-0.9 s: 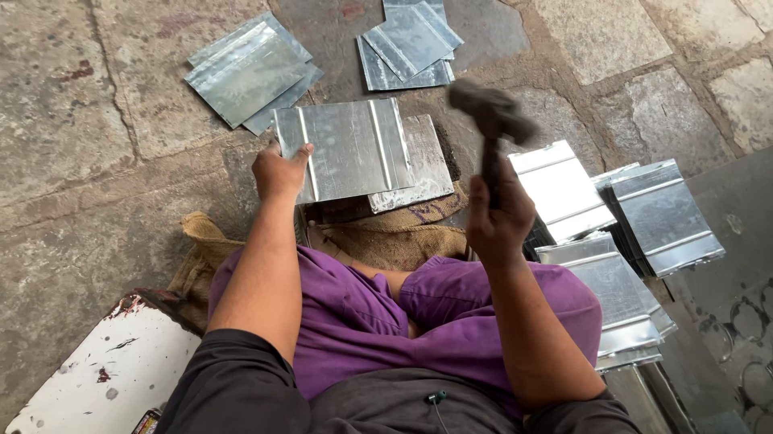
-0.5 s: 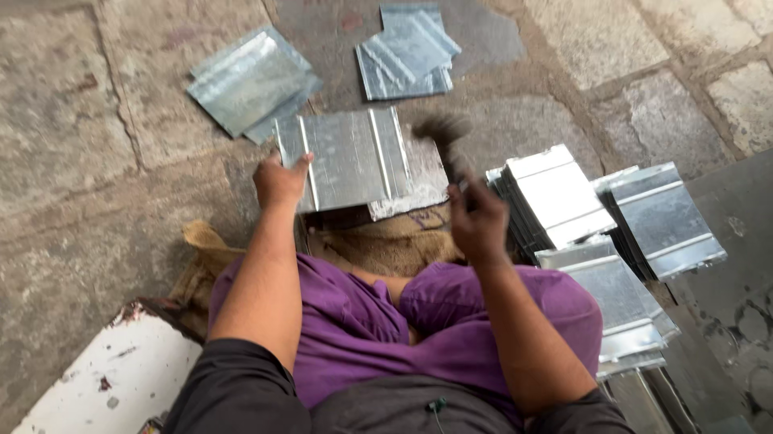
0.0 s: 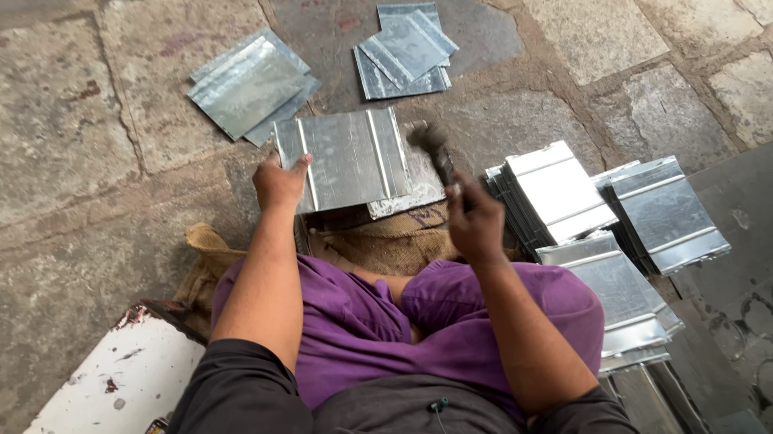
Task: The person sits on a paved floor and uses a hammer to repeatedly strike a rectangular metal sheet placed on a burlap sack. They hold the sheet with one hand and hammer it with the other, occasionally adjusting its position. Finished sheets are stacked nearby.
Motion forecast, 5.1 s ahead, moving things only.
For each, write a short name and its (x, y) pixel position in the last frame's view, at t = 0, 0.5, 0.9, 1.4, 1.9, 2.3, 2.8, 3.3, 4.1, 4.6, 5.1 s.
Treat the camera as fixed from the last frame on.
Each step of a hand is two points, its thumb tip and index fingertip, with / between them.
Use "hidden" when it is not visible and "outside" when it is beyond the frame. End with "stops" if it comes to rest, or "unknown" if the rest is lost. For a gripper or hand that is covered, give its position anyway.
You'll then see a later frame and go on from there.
metal hammer: (442, 160) (450, 161) (427, 187) (436, 181) (439, 175) (497, 172) (503, 178) (509, 157) (443, 163) (426, 171) (433, 175)
rectangular metal sheet with two ridges: (343, 159) (344, 166) (342, 162) (344, 162) (341, 163) (345, 167) (344, 169) (342, 166) (341, 174) stops
left hand: (310, 156)/(278, 154) (311, 159)/(284, 160) (310, 157)/(278, 158) (310, 156)/(271, 156) (306, 159)/(278, 159) (309, 161)/(290, 167) (310, 161)/(279, 160) (310, 159)/(276, 156) (307, 164)/(278, 162) stops
right hand: (449, 193)/(453, 178) (455, 193)/(454, 184) (440, 201)/(443, 192) (451, 196)/(448, 191) (448, 197)/(446, 191) (479, 200)/(471, 189) (486, 204)/(479, 188) (491, 193)/(481, 183) (447, 183)/(447, 178) (434, 192)/(439, 182) (439, 193)/(437, 192)

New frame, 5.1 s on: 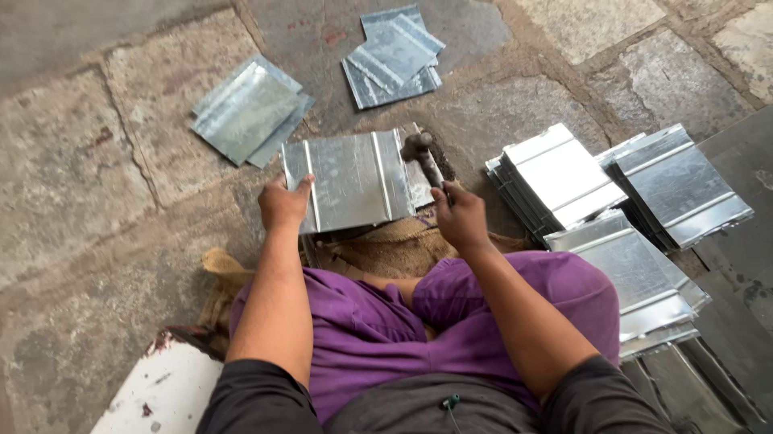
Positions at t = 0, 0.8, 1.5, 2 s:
metal hammer: (430, 168) (495, 127) (425, 158) (426, 157)
right hand: (437, 184)/(436, 184) (481, 176)/(470, 167) (437, 178)/(436, 173) (431, 183)/(435, 176)

